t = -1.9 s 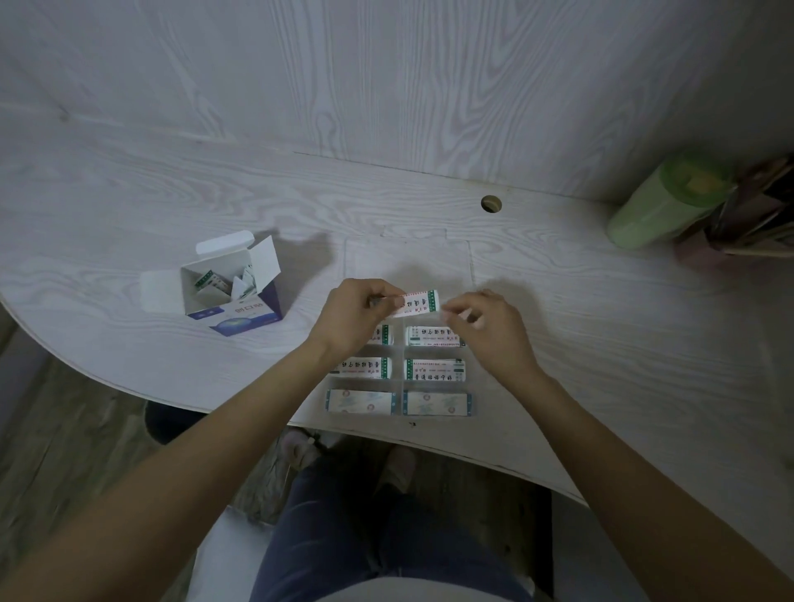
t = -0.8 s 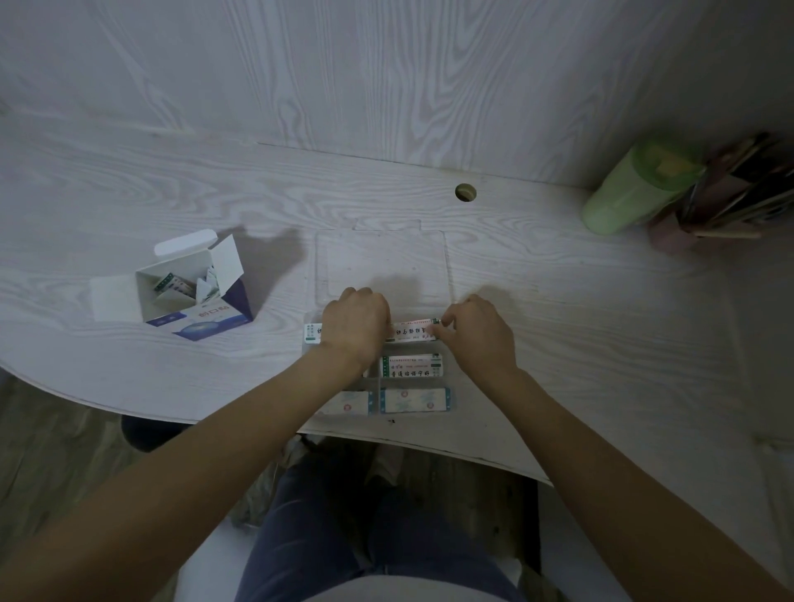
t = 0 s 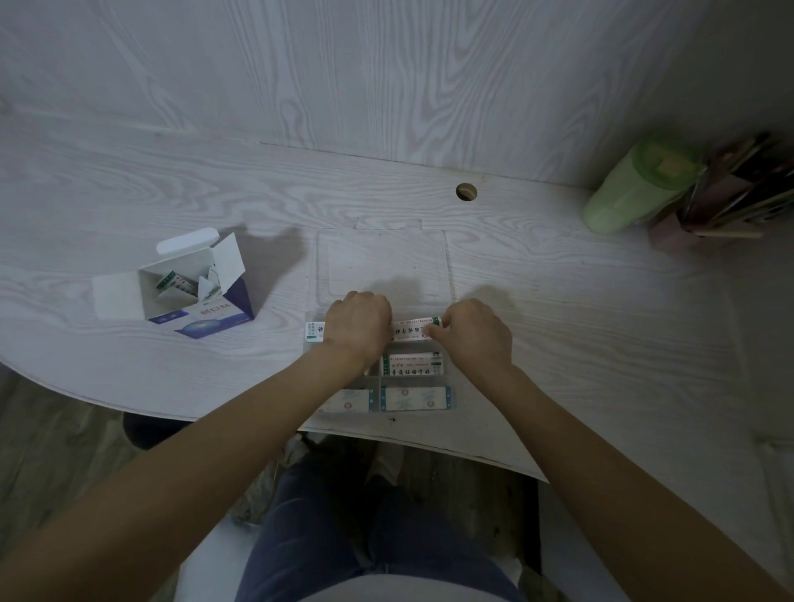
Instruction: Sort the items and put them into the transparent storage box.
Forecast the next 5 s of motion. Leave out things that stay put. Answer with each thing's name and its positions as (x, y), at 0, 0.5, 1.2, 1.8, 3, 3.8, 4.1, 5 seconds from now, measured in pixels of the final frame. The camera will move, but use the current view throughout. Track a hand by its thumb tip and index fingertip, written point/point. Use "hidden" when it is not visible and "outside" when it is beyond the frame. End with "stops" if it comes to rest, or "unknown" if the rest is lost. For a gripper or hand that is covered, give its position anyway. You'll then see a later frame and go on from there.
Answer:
white and green wrapped bandage: hidden hidden hidden hidden (250, 265) (362, 345) (373, 351) (411, 364)
bunch of wrapped bandages: hidden hidden hidden hidden (259, 245) (339, 312) (340, 318) (357, 320)
left hand: (388, 315)/(383, 309) (380, 301)/(382, 287) (180, 322)/(139, 250) (193, 353)/(162, 299) (249, 249)/(272, 277) (350, 336)/(355, 330) (348, 337)/(359, 334) (364, 336)/(376, 334)
right hand: (427, 324)/(454, 339) (426, 304)/(444, 298) (205, 271)/(199, 257) (225, 283)/(231, 273) (275, 250)/(267, 243) (385, 343)/(375, 327) (401, 337)/(393, 338) (426, 365)/(421, 353)

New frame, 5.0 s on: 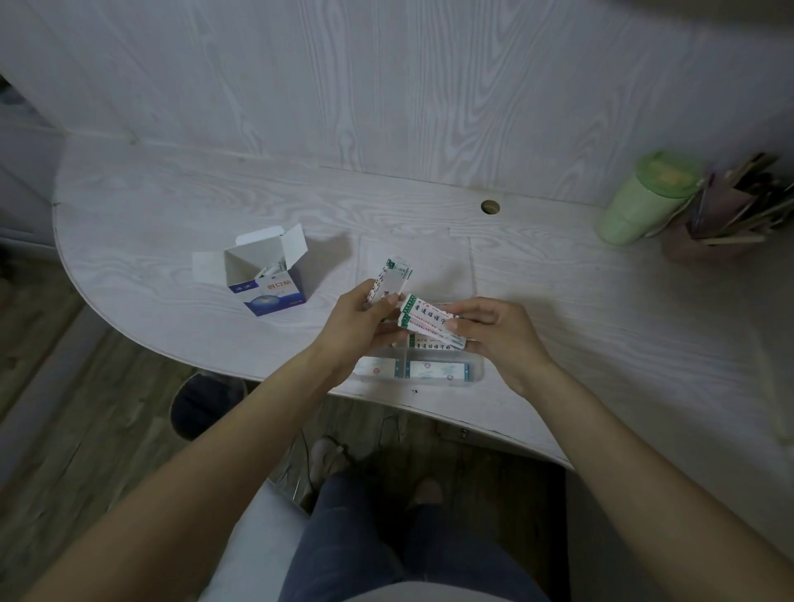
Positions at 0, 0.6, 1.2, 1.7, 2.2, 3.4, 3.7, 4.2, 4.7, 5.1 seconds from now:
white and green wrapped bandage: (432, 321) (440, 345) (434, 359) (434, 363) stops
bunch of wrapped bandages: (390, 281) (384, 298) (411, 316) (423, 329) (430, 335) (434, 338) (432, 335) (429, 332) (437, 321) (422, 310)
left hand: (395, 294)/(404, 295) (384, 310)/(391, 306) (409, 325)/(412, 326) (420, 339)/(421, 327) (420, 343)/(421, 333) (422, 344)/(420, 338) (419, 344)/(420, 336) (421, 340)/(426, 337) (427, 326)/(441, 339) (432, 331)/(432, 321)
right hand: (445, 325)/(441, 314) (453, 350)/(444, 338) (443, 364)/(437, 357) (459, 360)/(445, 357) (454, 360)/(446, 358) (463, 361)/(444, 355) (474, 351)/(460, 349) (470, 350)/(459, 356) (444, 330)/(444, 316) (445, 330)/(446, 308)

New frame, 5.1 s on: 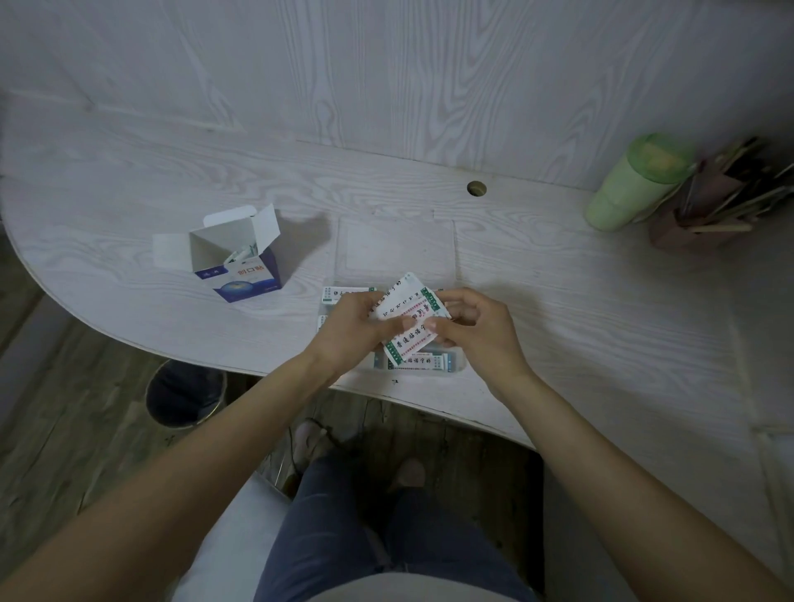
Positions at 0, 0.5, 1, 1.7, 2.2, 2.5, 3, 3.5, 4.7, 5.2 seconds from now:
white and green wrapped bandage: (414, 336) (416, 330) (419, 335) (430, 343) (421, 353) (414, 358) stops
bunch of wrapped bandages: (402, 299) (400, 294) (398, 294) (373, 299) (396, 311) (401, 317) (410, 324) (412, 327) (419, 327) (403, 313)
left hand: (412, 321)/(413, 311) (409, 310)/(411, 307) (410, 332)/(408, 310) (371, 310)/(379, 318) (393, 315)/(396, 326) (398, 321)/(404, 316) (403, 325)/(409, 318) (402, 328)/(400, 335) (421, 329)/(434, 324) (392, 309)/(390, 335)
right hand: (426, 321)/(428, 298) (432, 315)/(435, 321) (429, 327)/(431, 294) (441, 334)/(443, 328) (426, 343)/(433, 341) (423, 349)/(425, 351) (427, 346)/(428, 338) (425, 350)/(435, 343) (441, 325)/(437, 319) (449, 341)/(448, 331)

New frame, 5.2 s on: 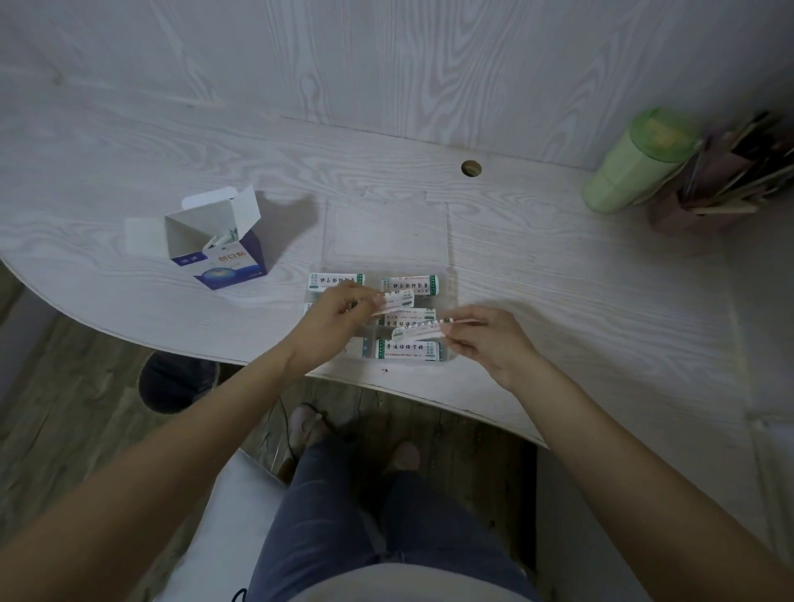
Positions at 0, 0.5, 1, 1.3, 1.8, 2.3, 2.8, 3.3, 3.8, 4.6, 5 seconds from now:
white and green wrapped bandage: (419, 331) (403, 349) (407, 352) (407, 352) hidden hidden hidden hidden hidden hidden hidden
bunch of wrapped bandages: (392, 302) (392, 300) (399, 315) (408, 336) (410, 349) stops
bunch of wrapped bandages: hidden hidden hidden hidden hidden hidden hidden (221, 237) (198, 247) (189, 201) (198, 159)
left hand: (380, 297)/(378, 324) (377, 299)/(384, 298) (386, 312)/(386, 311) (396, 333)/(407, 327) (396, 333)/(403, 323) (395, 334)/(402, 323) (367, 300)/(370, 293) (202, 271)/(170, 196) (193, 261)/(185, 207) (189, 213)/(162, 166) (233, 191)/(243, 191)
right hand: (439, 330)/(439, 320) (419, 339)/(421, 342) (411, 332)/(414, 301) (424, 336)/(425, 336) (432, 339)/(439, 334) (437, 343)/(454, 362) (412, 302)/(411, 306) (232, 203)/(220, 195) (208, 235)/(206, 239) (196, 186)/(195, 188) (234, 170)/(224, 143)

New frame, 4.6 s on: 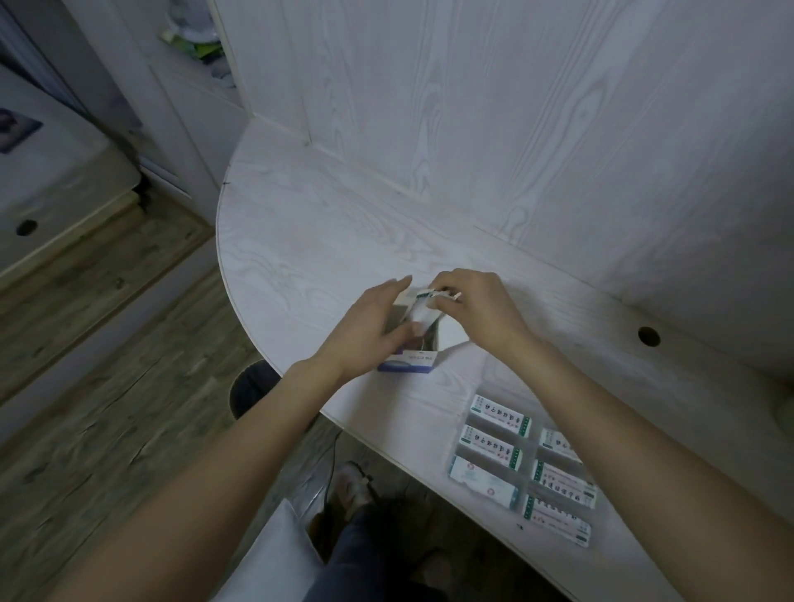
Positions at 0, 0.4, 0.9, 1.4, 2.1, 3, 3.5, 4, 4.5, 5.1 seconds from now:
white and green wrapped bandage: hidden (504, 332) (571, 435) (615, 453) (579, 515) (588, 543) (588, 543) (588, 543) (588, 543) hidden
white and green wrapped bandage: hidden hidden hidden hidden hidden (580, 469) (579, 468) (593, 461) (578, 487) (560, 516)
bunch of wrapped bandages: (422, 310) (486, 311) (537, 373) (562, 391) (543, 446) (576, 450) (586, 427) (578, 424) (567, 443) (548, 460)
left hand: (419, 321)/(407, 270) (496, 342)/(506, 345) (547, 400)/(556, 388) (571, 405)/(573, 405) (545, 464)/(545, 459) (589, 477)/(593, 471) (593, 454)/(588, 443) (588, 457)/(574, 450) (562, 467)/(556, 459) (537, 473)/(538, 485)
right hand: (430, 298)/(428, 298) (504, 324)/(508, 301) (580, 411)/(578, 386) (625, 432)/(619, 428) (587, 511)/(583, 498) (593, 473)/(596, 459) (609, 465)/(615, 445) (615, 457)/(625, 454) (600, 489)/(601, 482) (585, 517)/(580, 515)

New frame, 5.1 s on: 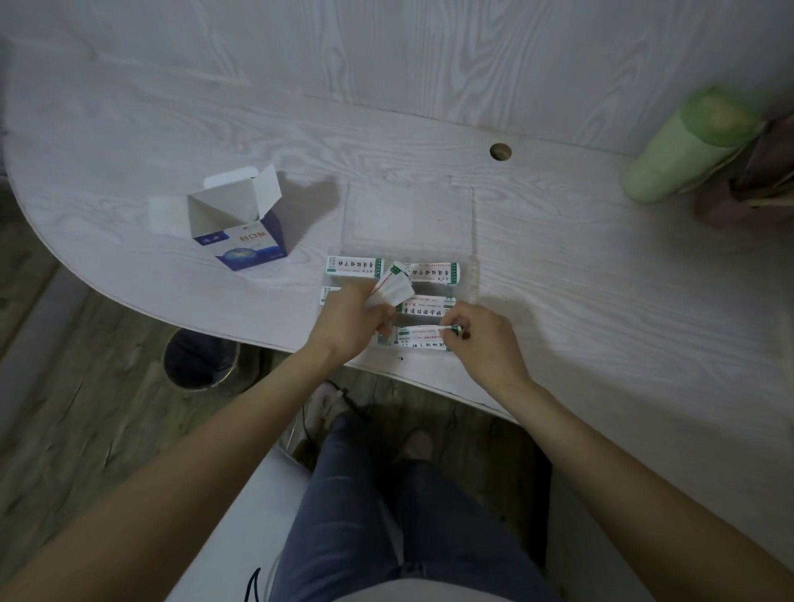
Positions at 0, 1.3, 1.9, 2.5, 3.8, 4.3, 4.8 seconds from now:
white and green wrapped bandage: hidden (409, 257) (415, 215) (437, 253) (426, 268) (424, 273) (436, 262)
bunch of wrapped bandages: (391, 287) (403, 223) (375, 191) (371, 211) (419, 252) (410, 237) (424, 235)
left hand: (387, 304)/(389, 313) (405, 242)/(414, 247) (379, 204)/(393, 218) (371, 216)/(384, 230) (408, 257)/(393, 271) (411, 245)/(411, 261) (416, 226)/(428, 251)
right hand: (442, 326)/(439, 326) (428, 244)/(427, 234) (437, 193)/(435, 208) (453, 258)/(443, 241) (441, 260)/(440, 259) (439, 256)/(437, 256) (427, 234)/(432, 216)

